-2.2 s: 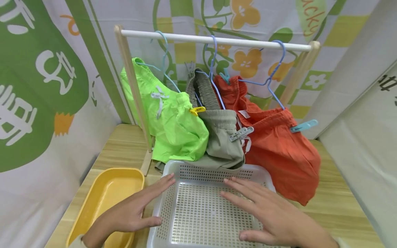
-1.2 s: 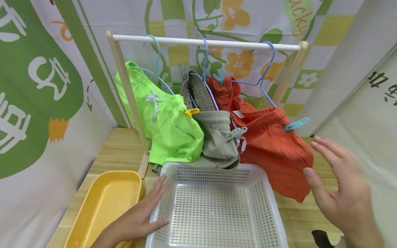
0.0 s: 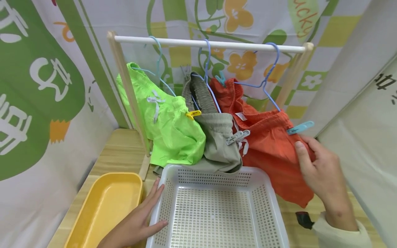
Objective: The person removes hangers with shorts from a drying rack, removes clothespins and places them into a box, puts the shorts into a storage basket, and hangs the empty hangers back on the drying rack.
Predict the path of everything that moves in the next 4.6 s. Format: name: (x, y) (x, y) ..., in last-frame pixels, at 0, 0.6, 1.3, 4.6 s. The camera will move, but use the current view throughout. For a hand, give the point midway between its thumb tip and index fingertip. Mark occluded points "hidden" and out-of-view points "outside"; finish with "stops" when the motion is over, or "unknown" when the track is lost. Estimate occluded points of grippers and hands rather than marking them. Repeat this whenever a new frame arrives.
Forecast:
orange-red shorts: (269, 143) (270, 144) (273, 140) (260, 207)
blue wire hanger: (264, 86) (265, 86) (271, 80) (296, 165)
teal clothespin: (221, 79) (220, 81) (223, 74) (200, 180)
teal clothespin: (301, 128) (304, 127) (316, 123) (366, 185)
right hand: (296, 140) (300, 140) (314, 136) (350, 184)

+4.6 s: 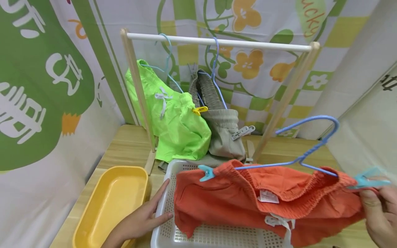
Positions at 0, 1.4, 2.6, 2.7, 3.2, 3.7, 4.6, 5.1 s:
orange-red shorts: (264, 202) (222, 203) (222, 206) (222, 206) (223, 206) (222, 205) (226, 203) (227, 205)
blue wire hanger: (300, 161) (229, 157) (226, 165) (226, 165) (228, 166) (224, 166) (212, 171) (210, 175)
teal clothespin: (206, 173) (164, 177) (164, 181) (164, 181) (135, 178) (130, 201) (134, 209) (137, 215)
teal clothespin: (368, 180) (287, 166) (283, 172) (283, 172) (286, 174) (283, 174) (277, 179) (277, 183)
left hand: (173, 195) (158, 178) (164, 178) (162, 177) (137, 179) (136, 196) (243, 205) (279, 181)
right hand: (353, 181) (288, 176) (285, 179) (285, 179) (288, 181) (286, 180) (284, 185) (285, 187)

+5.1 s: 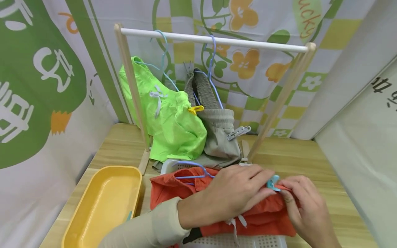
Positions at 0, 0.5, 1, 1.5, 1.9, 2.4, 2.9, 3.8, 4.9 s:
orange-red shorts: (222, 205) (222, 205) (222, 206) (224, 203) (223, 208) (221, 207) (218, 206) (211, 199) (208, 201)
blue wire hanger: (206, 175) (206, 178) (208, 175) (216, 168) (222, 168) (229, 168) (224, 169) (196, 167) (214, 164)
teal clothespin: (274, 183) (273, 186) (275, 190) (230, 207) (151, 189) (110, 210) (121, 216) (117, 219) (117, 219)
left hand: (275, 182) (279, 183) (277, 189) (234, 203) (160, 187) (121, 208) (126, 211) (140, 177) (150, 176)
right hand: (281, 188) (280, 189) (280, 189) (283, 184) (287, 184) (288, 184) (287, 184) (276, 179) (269, 191)

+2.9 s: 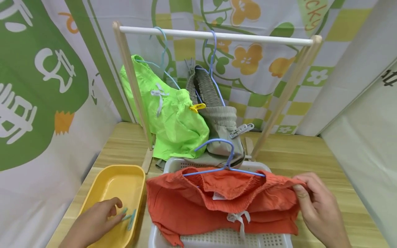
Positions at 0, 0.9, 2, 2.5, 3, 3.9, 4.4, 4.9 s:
orange-red shorts: (221, 205) (213, 198) (211, 200) (217, 202) (221, 203) (223, 204) (223, 206) (228, 204)
blue wire hanger: (227, 167) (198, 166) (217, 163) (227, 164) (230, 166) (227, 172) (225, 172) (215, 169)
left hand: (130, 210) (142, 176) (152, 176) (167, 178) (178, 180) (187, 182) (185, 183) (177, 182)
right hand: (292, 183) (280, 178) (274, 190) (283, 192) (286, 192) (284, 190) (290, 190) (307, 190)

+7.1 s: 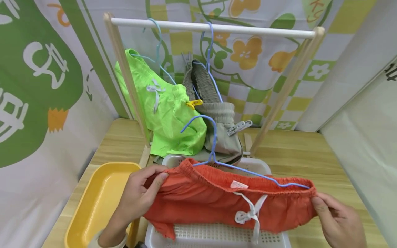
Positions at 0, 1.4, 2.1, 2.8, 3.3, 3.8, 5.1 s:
orange-red shorts: (228, 203) (223, 209) (224, 212) (223, 212) (223, 213) (228, 213) (224, 211)
blue wire hanger: (212, 161) (221, 165) (233, 179) (279, 188) hidden hidden (277, 80)
left hand: (172, 174) (178, 179) (189, 185) (184, 188) (178, 198) (184, 211) (175, 195)
right hand: (311, 194) (305, 195) (294, 210) (346, 220) unknown

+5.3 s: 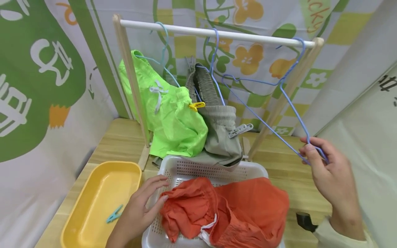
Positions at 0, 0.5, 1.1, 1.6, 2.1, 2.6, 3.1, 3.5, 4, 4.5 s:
neon green shorts: (171, 112) (171, 112) (171, 112) (168, 111) (165, 109) (160, 108) (150, 117) (141, 126) (139, 129) (136, 130)
light teal wire hanger: (162, 64) (162, 64) (162, 64) (162, 64) (162, 65) (157, 64) (145, 67) (135, 68) stops
yellow clothespin: (197, 105) (197, 105) (197, 105) (198, 105) (188, 114) (161, 120) (136, 122) (113, 120) (105, 117) (96, 113)
left hand: (172, 189) (166, 152) (192, 107) (192, 99) (185, 106) (171, 114) (145, 122) (125, 126) (117, 126) (104, 123)
right hand: (305, 144) (296, 179) (265, 210) (261, 208) stops

